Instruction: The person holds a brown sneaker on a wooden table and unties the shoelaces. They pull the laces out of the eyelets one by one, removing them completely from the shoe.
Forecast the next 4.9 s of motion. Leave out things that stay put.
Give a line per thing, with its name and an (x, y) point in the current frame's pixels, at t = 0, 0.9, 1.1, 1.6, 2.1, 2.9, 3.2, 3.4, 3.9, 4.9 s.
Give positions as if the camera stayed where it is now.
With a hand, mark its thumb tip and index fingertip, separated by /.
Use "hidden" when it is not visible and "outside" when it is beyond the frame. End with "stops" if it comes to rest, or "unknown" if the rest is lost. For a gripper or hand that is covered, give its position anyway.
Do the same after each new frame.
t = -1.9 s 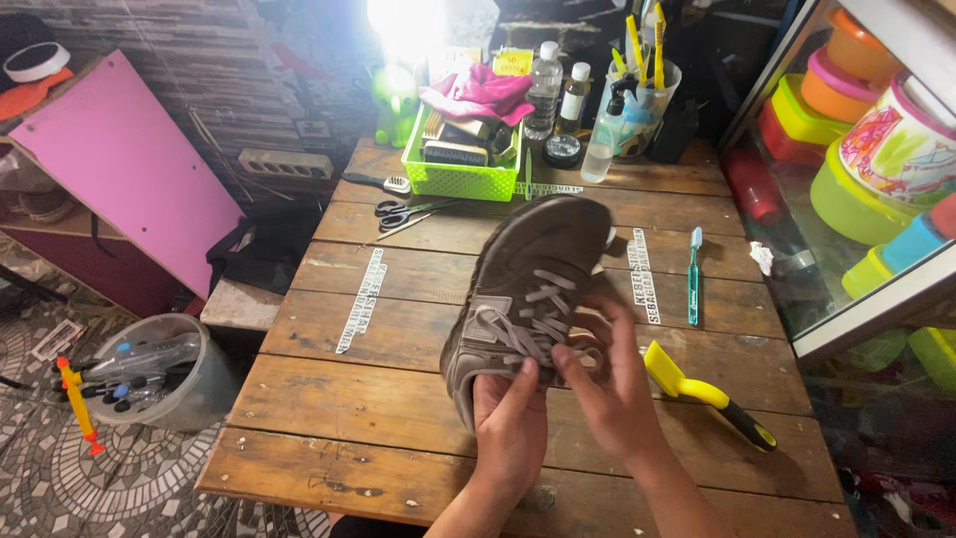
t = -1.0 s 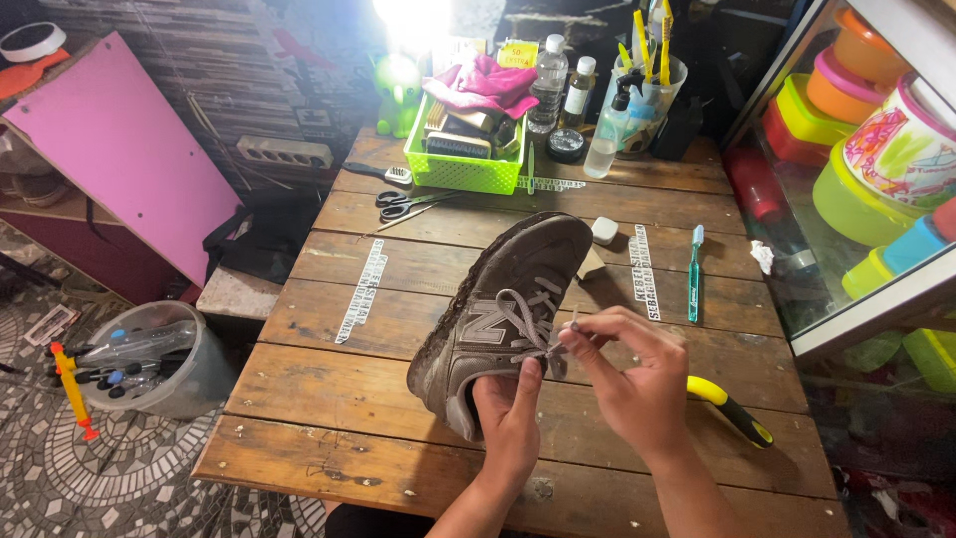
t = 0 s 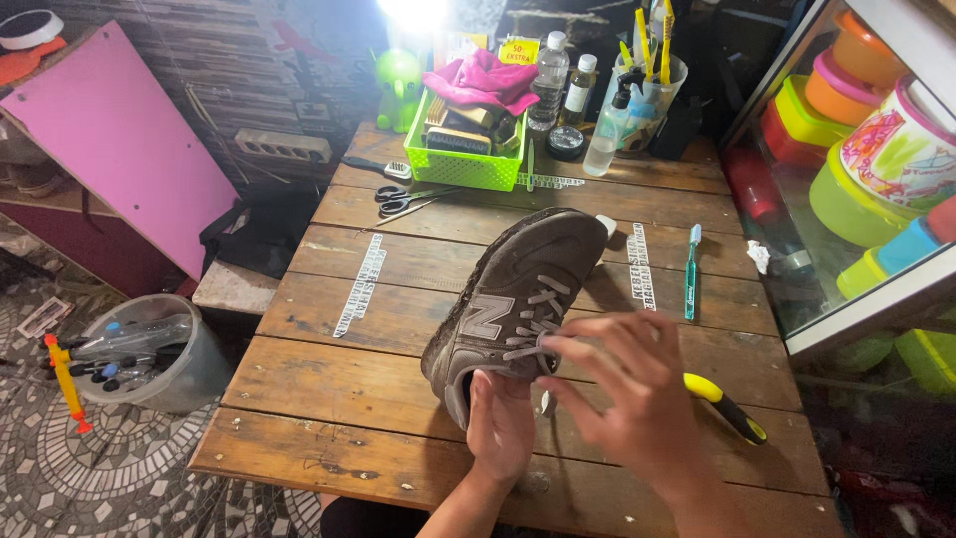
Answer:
brown sneaker: (511, 308) (478, 280) (495, 282) (529, 288) (506, 299) (502, 284) (495, 282) (496, 289) (511, 288) (510, 290)
grey shoelace: (538, 332) (492, 334) (496, 330) (533, 325) (532, 330) (531, 323) (518, 321) (522, 331) (533, 339) (539, 342)
left hand: (478, 381)/(506, 337) (416, 360)/(456, 316) (416, 368)/(472, 317) (437, 386)/(509, 318) (477, 425)/(511, 335) (455, 416)/(498, 318) (450, 411)/(492, 328) (453, 417)/(497, 345) (456, 416)/(505, 326) (441, 409)/(494, 343)
right hand: (536, 382)/(543, 352) outside outside (539, 357)/(545, 356) (550, 350)/(565, 352) (569, 336)/(558, 315) (535, 346)/(536, 346) (531, 346)/(539, 344) (554, 376)/(553, 371) (589, 370)/(598, 384)

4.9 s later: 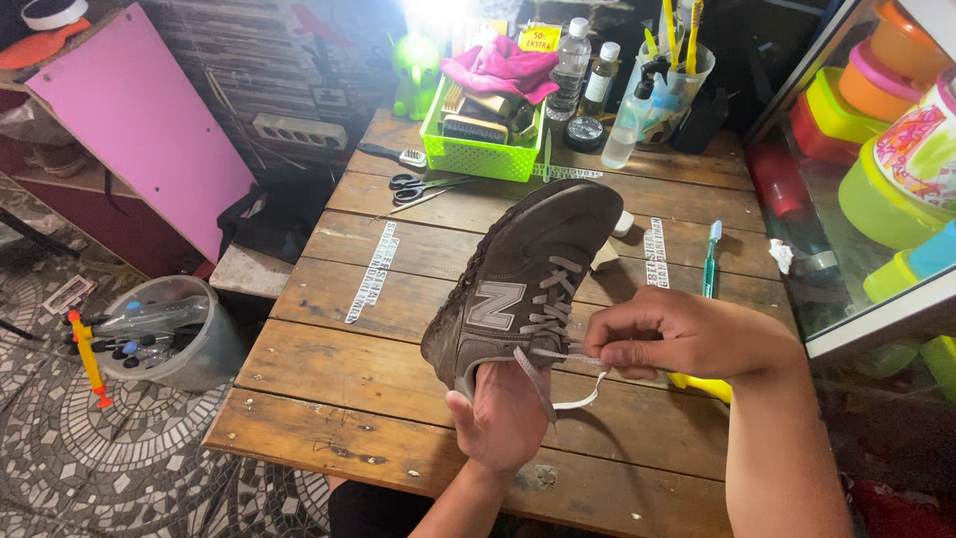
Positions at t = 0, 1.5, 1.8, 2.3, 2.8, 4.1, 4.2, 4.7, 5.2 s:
brown sneaker: (523, 284) (526, 284) (529, 281) (527, 280) (501, 280) (534, 282) (536, 282) (531, 278) (516, 280)
grey shoelace: (551, 338) (543, 326) (550, 326) (554, 328) (539, 330) (546, 309) (545, 308) (541, 314) (546, 322)
left hand: (450, 401)/(505, 337) (438, 381)/(508, 316) (428, 374)/(504, 305) (425, 377)/(499, 307) (407, 382)/(475, 309) (432, 386)/(509, 317) (430, 386)/(512, 319) (437, 382)/(511, 313) (459, 409)/(508, 328)
right hand: (602, 367)/(610, 382) (544, 361)/(560, 366) (566, 360)/(579, 363) (627, 362)/(654, 370) (739, 342)/(765, 359) (559, 361)/(581, 370) (556, 358)/(578, 366) (561, 352)/(570, 355) (563, 342)/(568, 355)

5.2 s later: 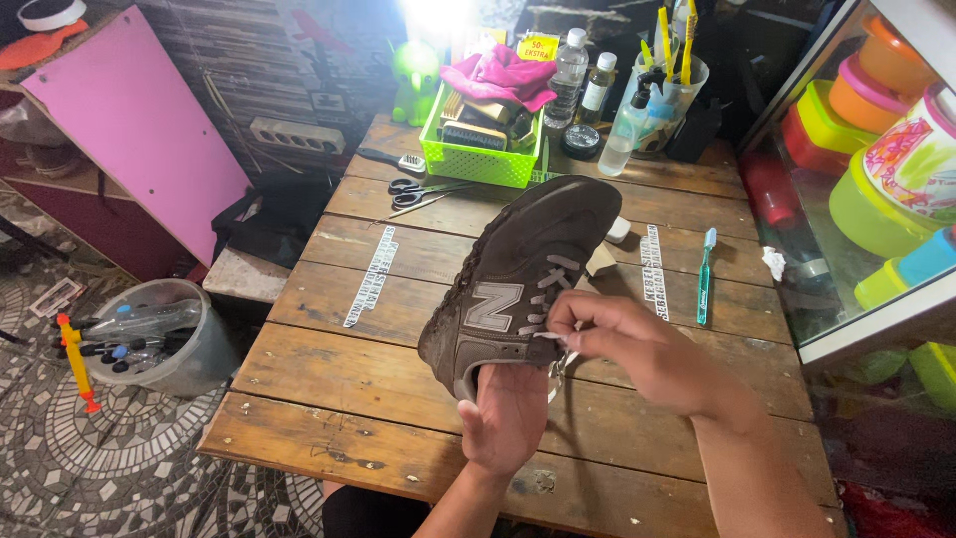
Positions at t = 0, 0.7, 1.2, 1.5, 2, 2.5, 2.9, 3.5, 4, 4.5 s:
brown sneaker: (520, 284) (537, 291) (513, 297) (507, 297) (519, 304) stops
grey shoelace: (550, 326) (551, 327) (550, 343) (542, 343) stops
left hand: (462, 412)/(511, 332) (461, 403)/(508, 336) (546, 379)/(512, 339) (544, 378)/(507, 350) (532, 394)/(530, 369) (544, 382)/(513, 338) (542, 370)/(513, 332) (538, 378)/(514, 330) (526, 383)/(517, 341) (524, 382)/(517, 333)
right hand: (567, 346)/(571, 359) (568, 361)/(581, 359) (580, 391)/(561, 362) (557, 416)/(587, 398) (561, 384)/(577, 399) (561, 387)/(579, 403) (615, 397)/(632, 436) (573, 385)/(569, 367) (580, 396)/(544, 390) (580, 389)/(547, 387)

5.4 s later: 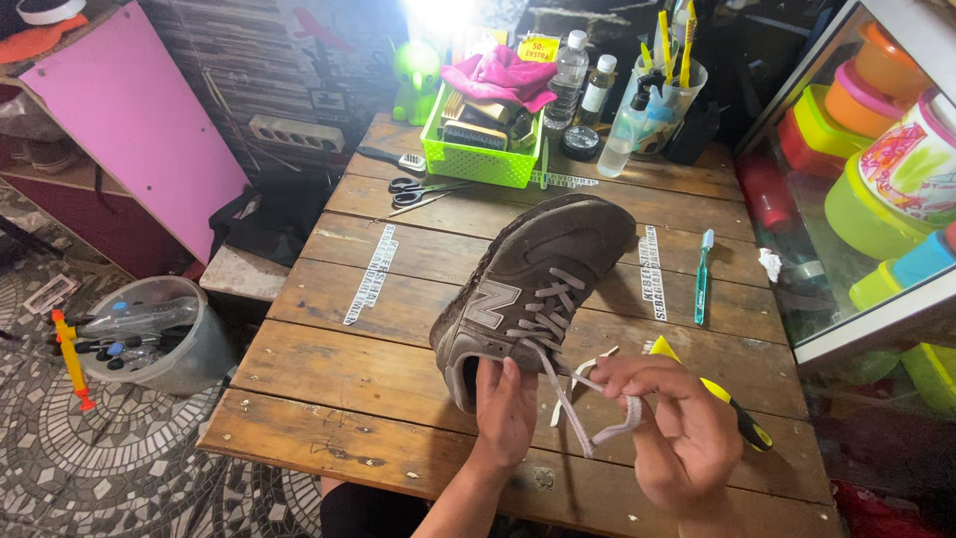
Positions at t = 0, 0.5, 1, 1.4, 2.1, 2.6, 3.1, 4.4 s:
brown sneaker: (527, 296) (546, 302) (514, 287) (530, 293) (525, 313) (517, 303) (517, 300) (521, 291)
grey shoelace: (550, 350) (573, 360) (520, 332) (541, 335) (560, 351) (549, 347) (542, 343) (521, 338)
left hand: (511, 368)/(510, 324) (575, 389)/(559, 347) (545, 373)/(505, 327) (553, 382)/(533, 342) (561, 392)/(566, 368) (557, 415)/(537, 353) (544, 419)/(523, 353) (503, 425)/(502, 327)
right hand: (635, 408)/(628, 402) (650, 411)/(651, 407) outside/(592, 517) (559, 363)/(557, 361) (583, 386)/(579, 400) (594, 401)/(594, 407) (590, 399)/(581, 410) (595, 378)/(586, 379)

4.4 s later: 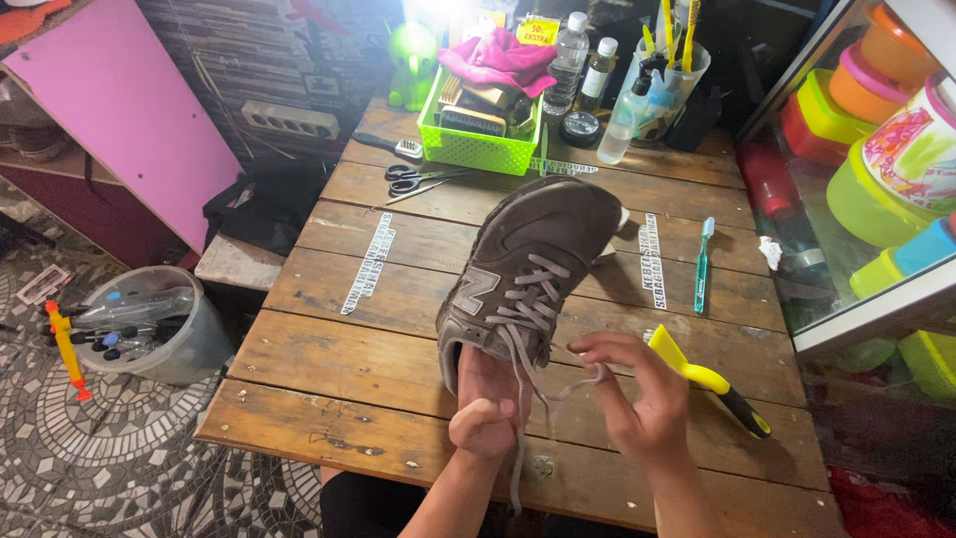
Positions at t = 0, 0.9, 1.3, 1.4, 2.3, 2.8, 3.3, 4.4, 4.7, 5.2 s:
brown sneaker: (523, 281) (533, 287) (533, 286) (534, 284) (520, 280) (541, 296) (546, 297) (543, 298) (553, 296) (535, 290)
grey shoelace: (523, 329) (540, 332) (539, 331) (539, 332) (524, 316) (559, 330) (556, 327) (557, 341) (554, 337) (542, 338)
left hand: (504, 416)/(503, 318) (515, 419)/(517, 319) (515, 414)/(516, 328) (515, 413)/(513, 328) (497, 415)/(499, 306) (536, 427)/(538, 335) (497, 349)/(543, 333) (484, 347)/(534, 343) (480, 337)/(525, 312) (466, 333)/(509, 304)
right hand: (598, 369)/(589, 370) (566, 367)/(572, 370) (613, 374)/(617, 380) (640, 387)/(642, 397) (649, 382)/(651, 399) (567, 343)/(562, 347) (559, 359)/(559, 357) (550, 407)/(569, 419) (572, 410)/(588, 431) (575, 442)/(572, 451)

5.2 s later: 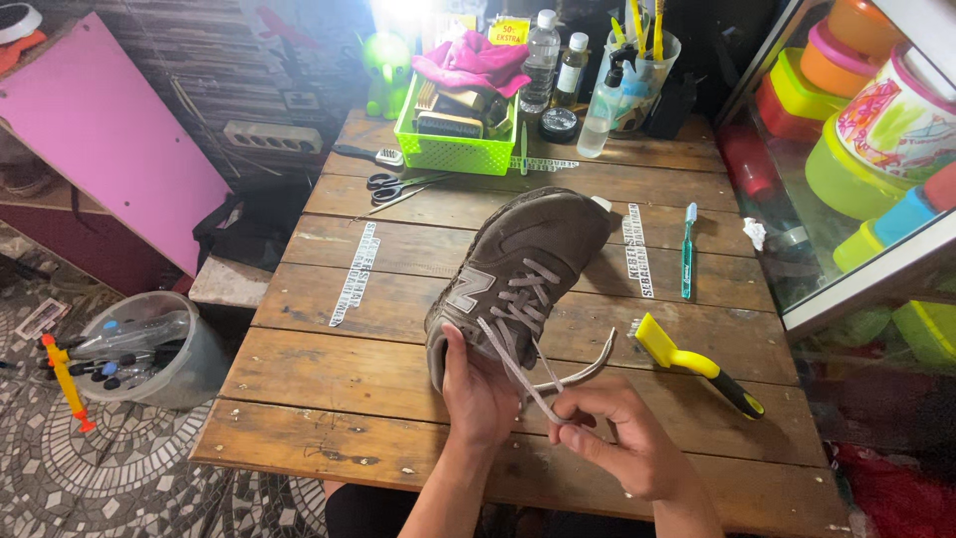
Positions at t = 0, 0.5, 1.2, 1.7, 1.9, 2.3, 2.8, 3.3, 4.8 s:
brown sneaker: (514, 287) (485, 299) (489, 305) (502, 310) (498, 310) (486, 297) (510, 295) (510, 306) (499, 309)
grey shoelace: (520, 335) (533, 349) (536, 347) (545, 346) (545, 355) (524, 362) (528, 346) (545, 329) (548, 358)
left hand: (448, 335)/(490, 303) (482, 361)/(498, 335) (472, 351)/(501, 329) (509, 364)/(544, 354) (497, 357)/(541, 353) (451, 341)/(496, 339) (445, 346)/(482, 307) (498, 356)/(515, 331) (496, 353)/(513, 327)
right hand: (557, 436)/(557, 444) (618, 484)/(623, 503) (693, 499)/(664, 508) (537, 364)/(552, 376) (566, 368)/(572, 394) (761, 405)/(740, 432) (630, 348)/(638, 343) (540, 349)/(539, 349) (646, 418)/(625, 429)

